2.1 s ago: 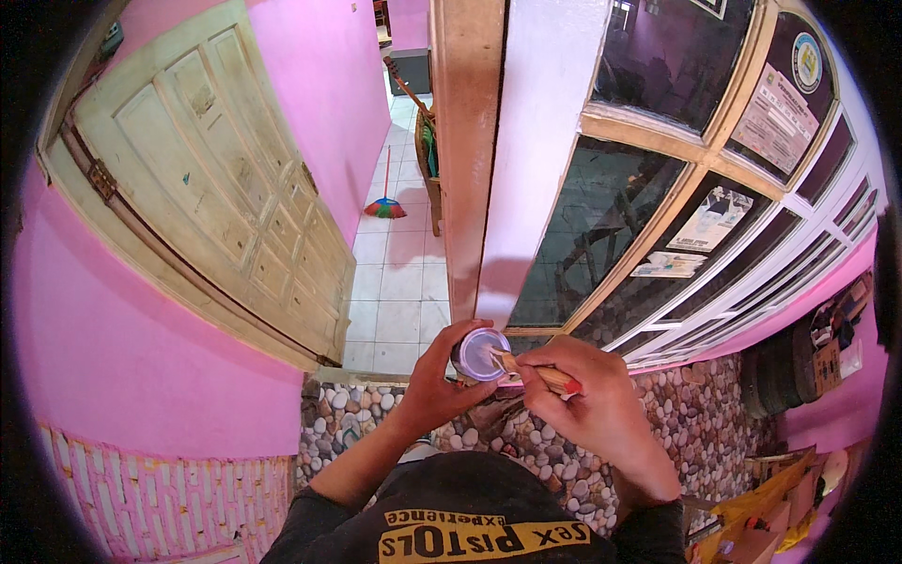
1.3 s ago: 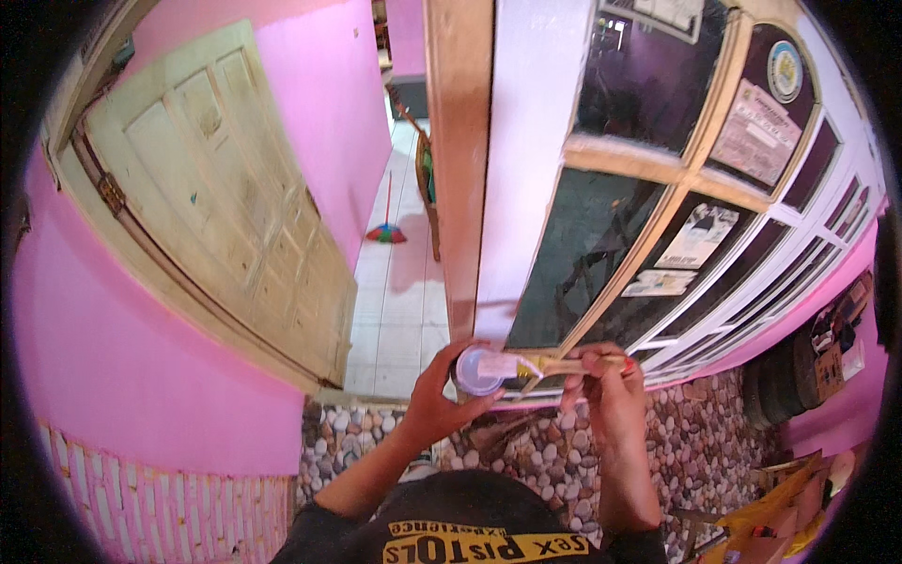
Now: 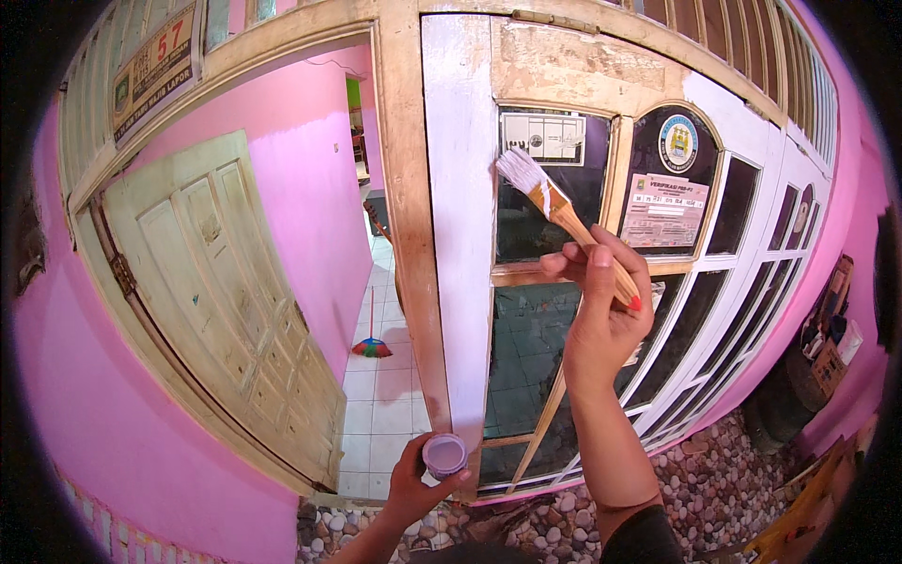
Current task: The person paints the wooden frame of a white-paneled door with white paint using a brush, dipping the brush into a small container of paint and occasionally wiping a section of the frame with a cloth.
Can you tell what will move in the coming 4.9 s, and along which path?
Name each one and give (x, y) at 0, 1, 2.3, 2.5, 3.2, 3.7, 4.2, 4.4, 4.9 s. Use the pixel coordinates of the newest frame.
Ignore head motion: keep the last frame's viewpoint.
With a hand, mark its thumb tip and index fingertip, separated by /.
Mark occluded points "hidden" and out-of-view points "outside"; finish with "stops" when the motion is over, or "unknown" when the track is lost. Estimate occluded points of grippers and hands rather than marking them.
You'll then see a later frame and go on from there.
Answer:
wooden paintbrush with red tip: (567, 220) (550, 241) (543, 232) (554, 222) (538, 261) (535, 290) (541, 303) (546, 271) (533, 271)
small paint container: (444, 457) (435, 471) (435, 475) stops
left hand: (467, 476)/(438, 436) (455, 486)/(429, 450) stops
right hand: (602, 252)/(595, 229) (572, 271)/(571, 245) (558, 254)/(562, 232) (568, 249)/(572, 228) (554, 286)/(554, 268) (549, 314)/(553, 297) (554, 319)/(556, 304) (560, 298)/(562, 280) (536, 298)/(548, 275)

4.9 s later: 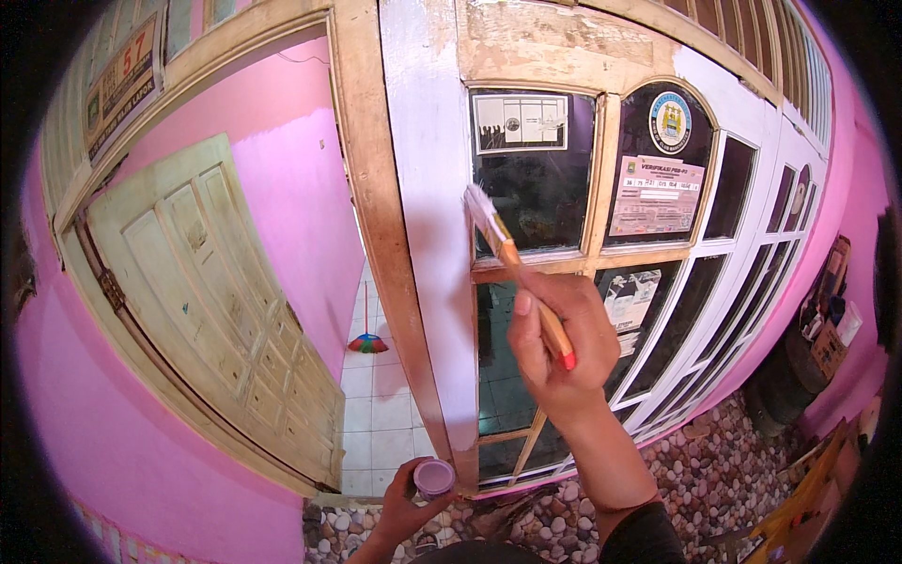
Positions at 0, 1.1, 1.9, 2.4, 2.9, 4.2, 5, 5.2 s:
wooden paintbrush with red tip: (514, 268) (521, 307) (527, 318) (550, 385) (500, 461) (565, 430) (537, 290) (517, 309)
small paint container: (433, 479) (434, 482) (440, 479) (447, 457) (461, 459) (500, 449) (448, 450) (442, 454)
left hand: (453, 497)/(427, 461) (453, 499)/(427, 464) (458, 497)/(433, 461) (466, 477)/(435, 436) (476, 477)/(455, 434) (523, 467)/(492, 427) (470, 469)/(439, 428) (465, 473)/(432, 432)
right hand: (519, 297)/(531, 272) (523, 327)/(535, 300) (530, 338)/(537, 315) (582, 389)/(577, 382) (493, 474)/(494, 454) (596, 413)/(585, 418) (563, 324)/(565, 299) (535, 342)/(541, 320)

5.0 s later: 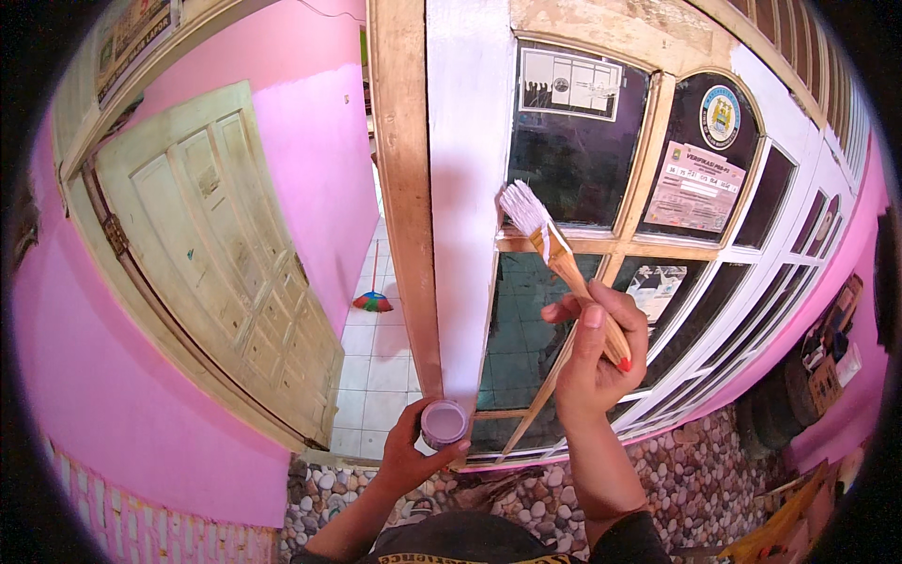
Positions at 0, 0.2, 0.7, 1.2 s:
wooden paintbrush with red tip: (565, 266) (541, 285) (537, 289) (536, 299)
right hand: (589, 308)/(594, 280) (555, 323)/(566, 300) (550, 328)/(561, 302) (547, 328)/(557, 308)

